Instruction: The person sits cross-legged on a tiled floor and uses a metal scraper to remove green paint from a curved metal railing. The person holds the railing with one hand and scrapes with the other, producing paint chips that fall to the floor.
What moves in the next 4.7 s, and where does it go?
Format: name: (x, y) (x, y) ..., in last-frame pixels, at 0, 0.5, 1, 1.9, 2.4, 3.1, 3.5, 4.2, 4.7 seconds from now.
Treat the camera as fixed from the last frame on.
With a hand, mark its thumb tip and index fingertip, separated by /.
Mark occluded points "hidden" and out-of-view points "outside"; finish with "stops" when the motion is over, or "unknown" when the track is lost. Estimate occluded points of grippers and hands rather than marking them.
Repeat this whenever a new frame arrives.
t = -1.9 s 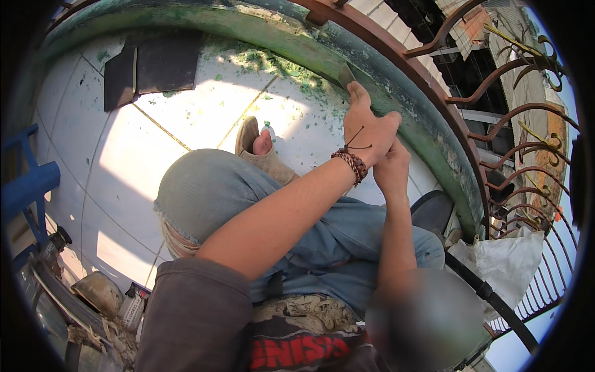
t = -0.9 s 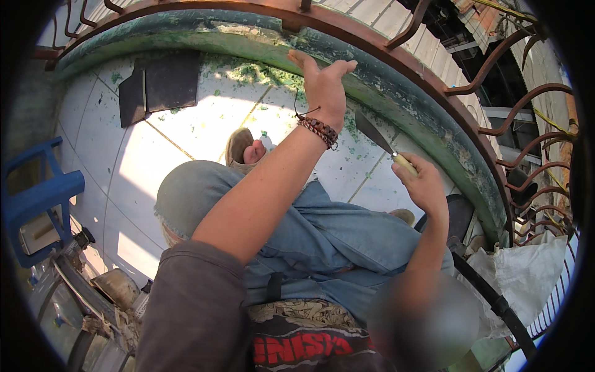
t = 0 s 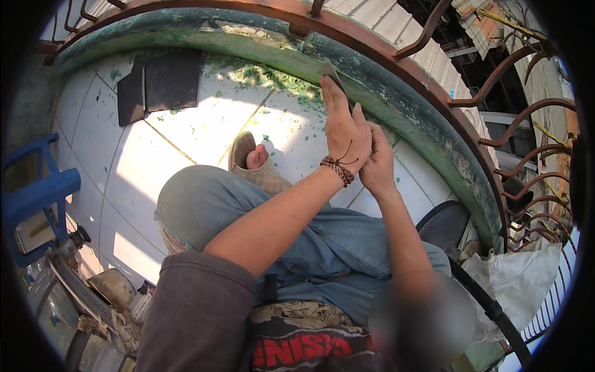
metal scraper with pale yellow handle: (346, 98) (348, 99) (346, 97) (347, 100) (341, 93) (349, 108) stops
right hand: (352, 142)/(357, 124) (355, 143)/(358, 124) (351, 148)/(356, 125) (354, 146)/(357, 131) (349, 143)/(350, 127) (363, 146)/(365, 121) (364, 147)/(364, 117) (365, 150)/(365, 120) (360, 147)/(360, 119)

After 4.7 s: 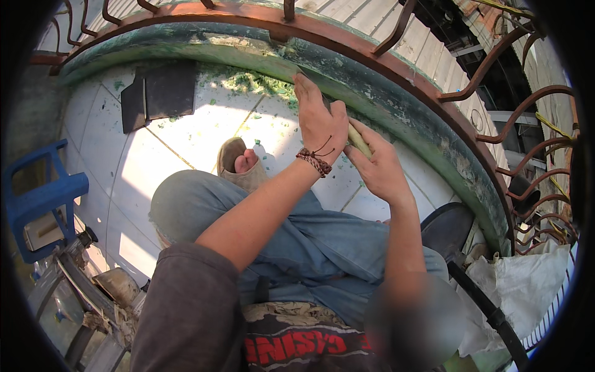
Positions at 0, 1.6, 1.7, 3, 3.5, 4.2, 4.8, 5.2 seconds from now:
metal scraper with pale yellow handle: (332, 111) (319, 106) (322, 110) (345, 113) (349, 117) (365, 125) (376, 125) (382, 130)
right hand: (347, 148)/(347, 120) (336, 147)/(339, 121) (340, 147)/(342, 122) (370, 148)/(366, 134) (369, 145)/(365, 133) (376, 153)/(374, 137) (395, 150)/(391, 139) (398, 155)/(395, 146)

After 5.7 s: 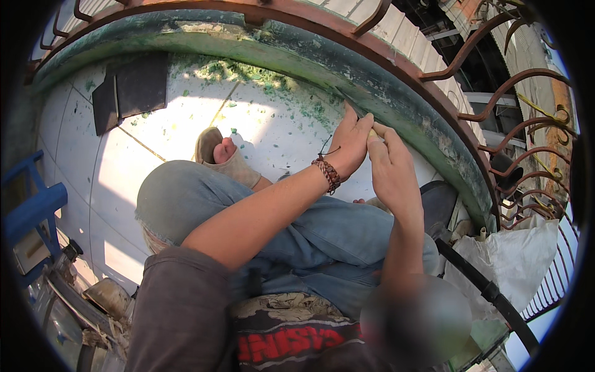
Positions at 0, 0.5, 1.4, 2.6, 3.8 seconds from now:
metal scraper with pale yellow handle: (359, 113) (352, 112) (357, 114) (373, 116) (350, 110)
left hand: (371, 114)/(364, 98) (364, 114)/(364, 100) (367, 115)/(369, 107) (385, 110)/(378, 97) (359, 112)/(356, 103)
right hand: (379, 136)/(374, 126) (370, 132)/(366, 124) (372, 131)/(367, 125) (394, 133)/(385, 126) (369, 131)/(363, 124)

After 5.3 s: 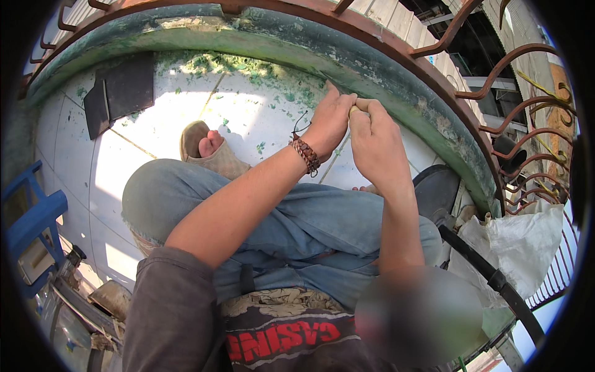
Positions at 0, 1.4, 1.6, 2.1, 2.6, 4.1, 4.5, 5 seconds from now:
metal scraper with pale yellow handle: (340, 91) (341, 90) (341, 89) (334, 88) (327, 90) (339, 91) (327, 90) (327, 85)
left hand: (351, 98)/(354, 96) (354, 96)/(355, 89) (354, 92)/(352, 84) (347, 89)/(351, 85) (343, 90)/(343, 83) (347, 100)/(351, 86) (340, 96)/(342, 85) (338, 92)/(341, 81)
right hand: (356, 112)/(353, 108) (358, 110)/(353, 105) (362, 111)/(356, 102) (355, 112)/(348, 103) (345, 111)/(342, 101) (348, 112)/(347, 99) (339, 109)/(338, 97) (346, 108)/(341, 95)

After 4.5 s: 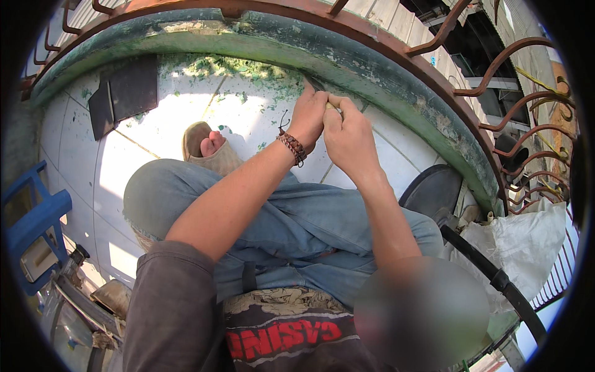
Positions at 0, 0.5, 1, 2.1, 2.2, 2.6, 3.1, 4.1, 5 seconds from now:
metal scraper with pale yellow handle: (321, 90) (320, 85) (324, 84) (332, 85) (328, 86) (340, 88) (337, 91) (315, 85) (314, 88)
left hand: (335, 95)/(336, 85) (332, 91)/(335, 81) (334, 89)/(338, 82) (344, 86)/(340, 79) (347, 85)/(346, 88) (353, 89)/(351, 87) (349, 93)/(349, 87) (327, 88)/(311, 70) (322, 88)/(329, 80)
right hand: (332, 108)/(332, 96) (338, 106)/(335, 94) (342, 104)/(338, 96) (356, 102)/(349, 95) (360, 104)/(351, 99) (363, 109)/(356, 102) (359, 109)/(353, 102) (333, 105)/(331, 93) (330, 109)/(328, 98)

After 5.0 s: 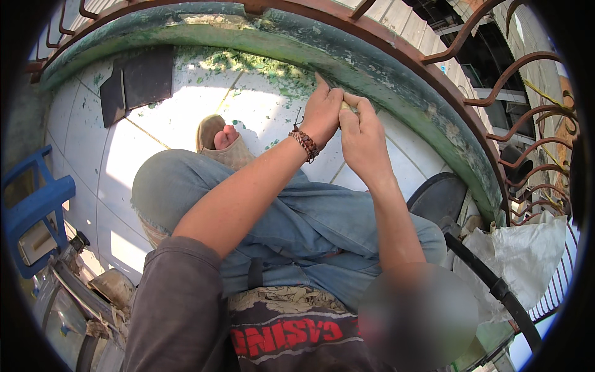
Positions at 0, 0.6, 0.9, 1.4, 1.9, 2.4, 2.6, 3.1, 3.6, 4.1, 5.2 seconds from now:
metal scraper with pale yellow handle: (332, 89) (326, 89) (330, 90) (326, 81) (319, 80) (317, 80) (315, 81) (317, 72) (311, 72) (306, 81) (316, 97)
left hand: (339, 89)/(346, 82) (334, 86)/(341, 87) (336, 87)/(342, 82) (330, 81)/(337, 76) (329, 78)/(335, 76) (327, 80)/(334, 78) (325, 78)/(330, 76) (326, 75)/(330, 69) (323, 76)/(328, 68) (317, 78)/(320, 65) (322, 83)/(330, 76)
right hand: (347, 110)/(344, 100) (333, 113)/(332, 100) (331, 111)/(335, 101) (333, 107)/(331, 98) (332, 103)/(328, 96) (330, 102)/(327, 96) (327, 100)/(322, 96) (328, 95)/(325, 89) (326, 97)/(322, 90) (321, 98)/(318, 92) (316, 112)/(321, 100)

